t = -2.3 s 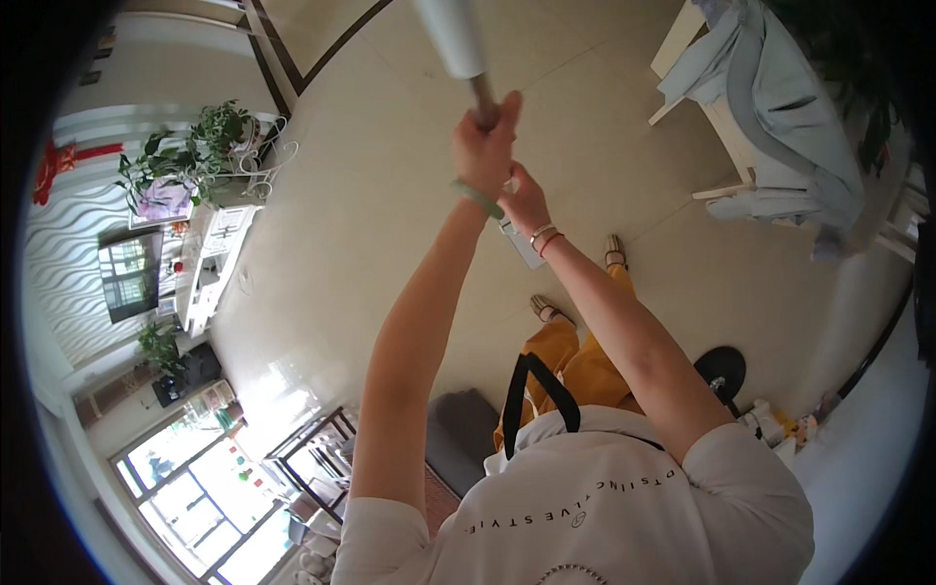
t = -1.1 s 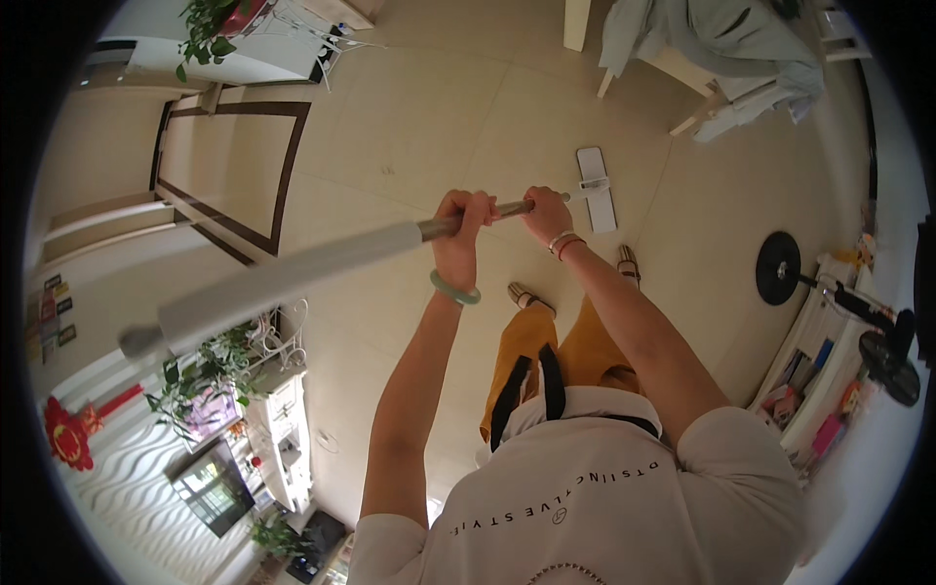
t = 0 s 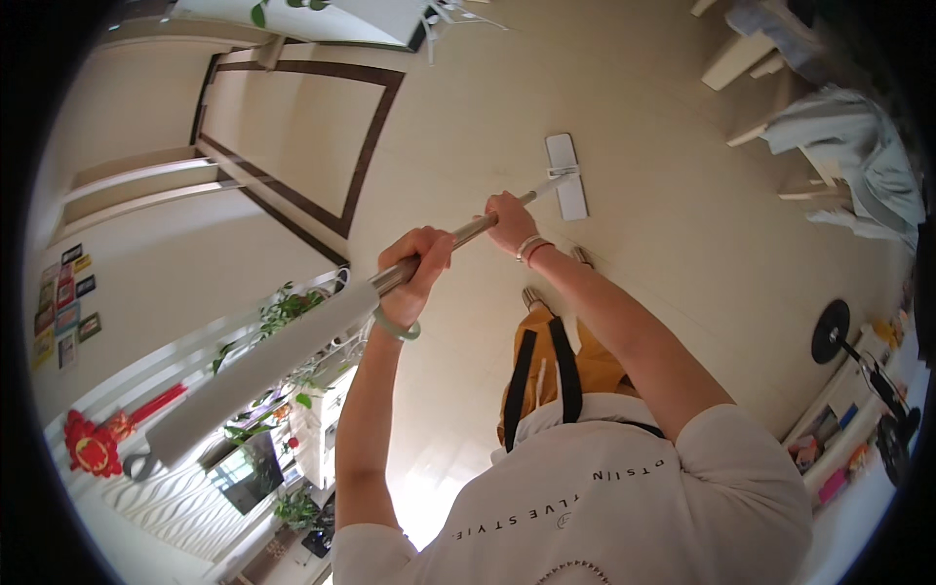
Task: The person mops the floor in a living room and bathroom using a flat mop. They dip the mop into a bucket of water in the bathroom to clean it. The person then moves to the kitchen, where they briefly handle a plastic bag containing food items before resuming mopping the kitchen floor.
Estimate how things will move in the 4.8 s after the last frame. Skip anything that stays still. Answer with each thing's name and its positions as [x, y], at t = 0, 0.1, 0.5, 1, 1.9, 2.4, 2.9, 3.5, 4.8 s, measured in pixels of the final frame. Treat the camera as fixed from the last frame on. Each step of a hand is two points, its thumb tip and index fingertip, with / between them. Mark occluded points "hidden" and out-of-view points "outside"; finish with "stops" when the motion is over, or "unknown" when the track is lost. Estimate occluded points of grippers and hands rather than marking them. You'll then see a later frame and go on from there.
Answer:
white flat mop with metal pole: [480, 225] [468, 221] [524, 227] [425, 211] [563, 239] [606, 292] [508, 253] [385, 212] [305, 207]
left hand: [447, 243]/[431, 264] [427, 237]/[410, 260] [490, 248]/[477, 257] [360, 217]/[347, 236] [524, 247]/[526, 239] [503, 371]/[484, 354] [364, 293]/[375, 267] [223, 235]/[222, 237] [169, 240]/[173, 242]
right hand: [483, 215]/[492, 219] [479, 219]/[483, 220] [533, 216]/[540, 220] [444, 211]/[444, 209] [575, 236]/[574, 233] [605, 265]/[608, 264] [531, 235]/[545, 240] [427, 207]/[424, 206] [341, 196]/[342, 196]

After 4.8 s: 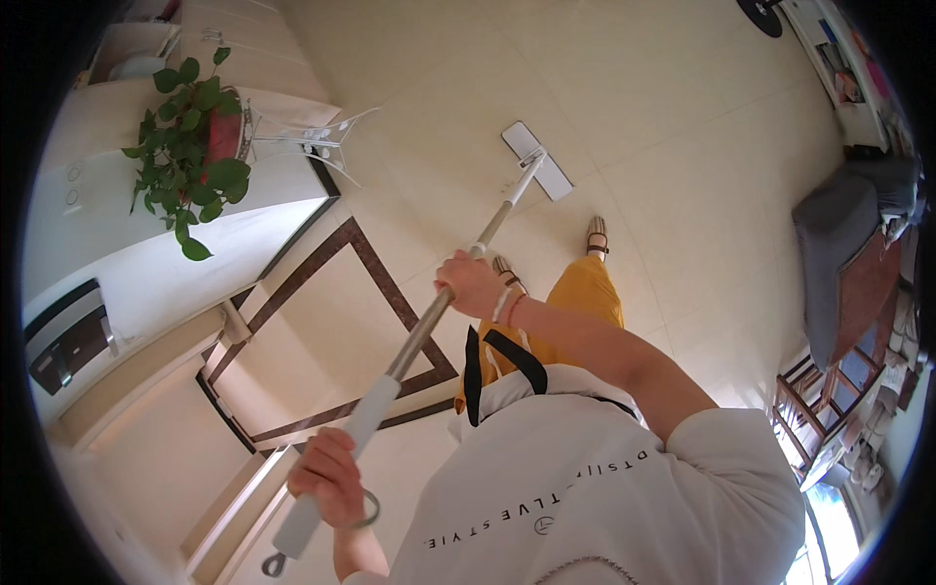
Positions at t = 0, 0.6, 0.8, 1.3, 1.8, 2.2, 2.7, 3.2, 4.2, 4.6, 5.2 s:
white flat mop with metal pole: [442, 303] [654, 148] [685, 169] [537, 270] [549, 296] [664, 295] [567, 259] [398, 243] [575, 299] [423, 253] [586, 377]
left hand: [322, 482]/[328, 486] [631, 182]/[615, 192] [692, 199]/[683, 211] [439, 394]/[409, 406] [460, 465]/[416, 456] [669, 352]/[662, 363] [523, 284]/[513, 291] [280, 293]/[276, 302] [537, 329]/[523, 333] [316, 283]/[304, 291] [572, 415]/[558, 412]
right hand: [446, 287]/[447, 287] [639, 149]/[635, 146] [668, 165]/[662, 160] [537, 242]/[531, 232] [533, 266]/[527, 259] [642, 272]/[648, 272] [575, 244]/[572, 240] [410, 239]/[407, 234] [568, 277]/[568, 275] [427, 239]/[428, 235] [578, 351]/[579, 347]

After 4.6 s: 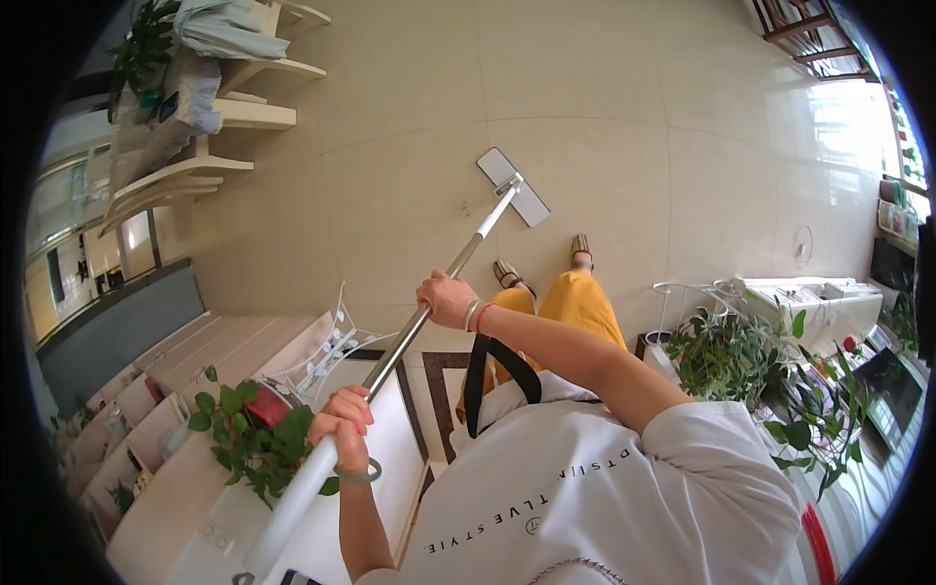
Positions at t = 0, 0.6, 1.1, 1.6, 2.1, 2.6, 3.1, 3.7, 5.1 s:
white flat mop with metal pole: [417, 319] [638, 231] [657, 259] [445, 339] [505, 329] [543, 267] [450, 399] [476, 494] [437, 457]
left hand: [348, 414]/[347, 426] [638, 270]/[623, 284] [666, 283]/[657, 294] [422, 404]/[415, 421] [501, 397]/[494, 410] [538, 318]/[529, 337] [443, 461]/[447, 470] [463, 545]/[472, 547] [420, 506]/[432, 512]
right hand: [431, 307]/[428, 304] [624, 225]/[620, 221] [642, 246]/[645, 247] [445, 315]/[443, 313] [505, 307]/[501, 307] [542, 239]/[541, 240] [458, 369]/[453, 367] [488, 475]/[487, 470] [448, 430]/[448, 427]

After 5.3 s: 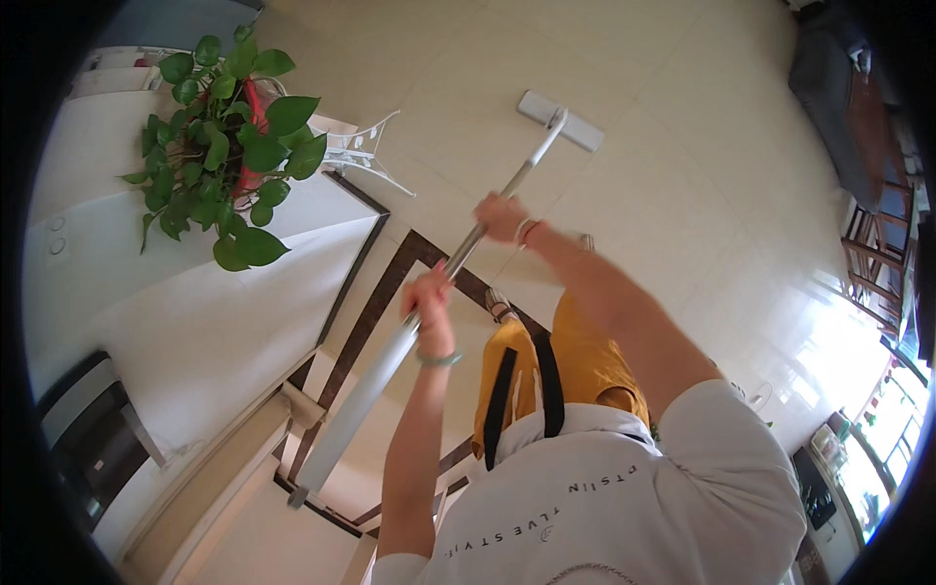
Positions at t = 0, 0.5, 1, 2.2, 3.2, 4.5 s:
white flat mop with metal pole: [472, 240] [418, 262] [419, 314] [437, 322] [511, 267] [541, 283]
left hand: [424, 279]/[431, 297] [371, 313]/[381, 331] [361, 362]/[372, 382] [397, 358]/[404, 377] [484, 298]/[484, 315] [514, 310]/[505, 330]
right hand: [487, 226]/[486, 224] [430, 245]/[429, 242] [434, 296]/[434, 293] [449, 297]/[447, 293] [522, 246]/[519, 243] [542, 272]/[541, 269]

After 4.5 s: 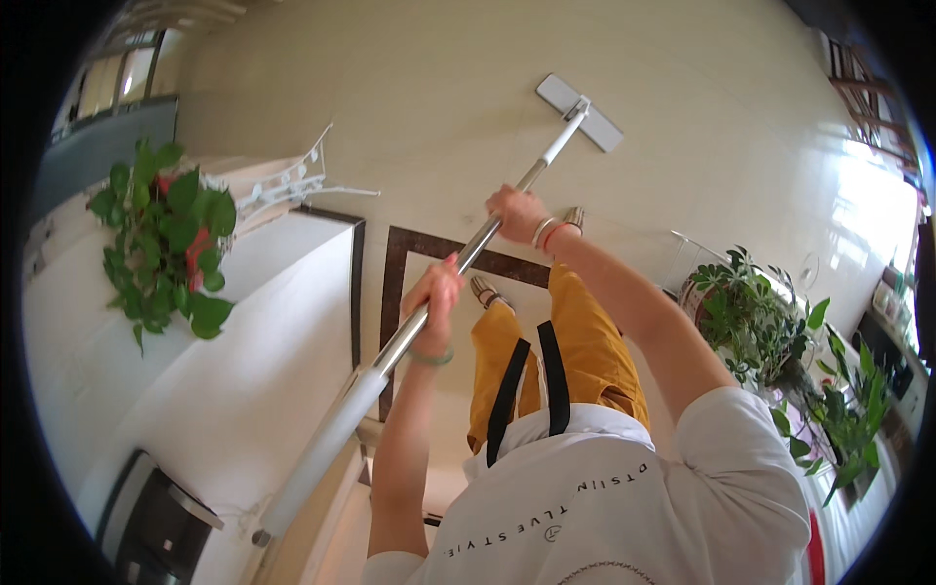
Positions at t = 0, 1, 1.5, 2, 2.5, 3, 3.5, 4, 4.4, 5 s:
white flat mop with metal pole: [486, 233] [402, 377] [557, 299] [567, 349] [459, 386] [354, 396] [363, 375] [349, 405] [349, 444] [364, 486]
left hand: [442, 277]/[447, 301] [357, 426]/[363, 439] [525, 349]/[525, 366] [546, 402]/[533, 416] [431, 434]/[418, 442] [335, 447]/[332, 460] [337, 427]/[347, 442] [323, 451]/[336, 461] [330, 482]/[341, 490] [355, 517]/[361, 524]
right hand: [496, 219]/[495, 217] [414, 360]/[414, 355] [556, 281]/[556, 276] [563, 326]/[566, 324] [465, 351]/[467, 354] [365, 369]/[366, 369] [382, 343]/[383, 344] [365, 377]/[367, 377] [360, 418]/[361, 418] [375, 467]/[374, 468]

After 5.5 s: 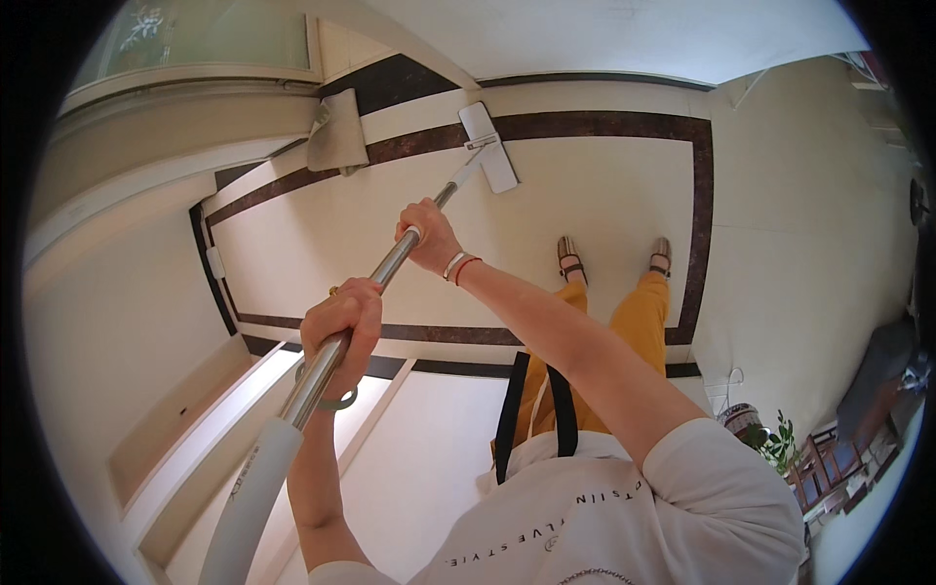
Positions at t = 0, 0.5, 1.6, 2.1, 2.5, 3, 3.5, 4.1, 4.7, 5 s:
white flat mop with metal pole: [402, 247] [396, 261] [308, 261] [310, 257] [283, 218] [255, 152] [276, 121] [250, 108] [270, 40] outside
left hand: [374, 302]/[355, 335] [344, 317]/[344, 333] [274, 321]/[265, 336] [261, 299]/[271, 312] [233, 254]/[238, 271] [201, 176]/[206, 187] [227, 142]/[229, 155] [200, 117]/[200, 132] [228, 45]/[226, 57] outside
right hand: [402, 235]/[406, 237] [408, 243]/[406, 222] [334, 214]/[333, 224] [341, 213]/[340, 218] [324, 172]/[316, 187] [299, 121]/[294, 129] [319, 87]/[315, 98] [293, 91]/[289, 94] [307, 31]/[305, 32] outside

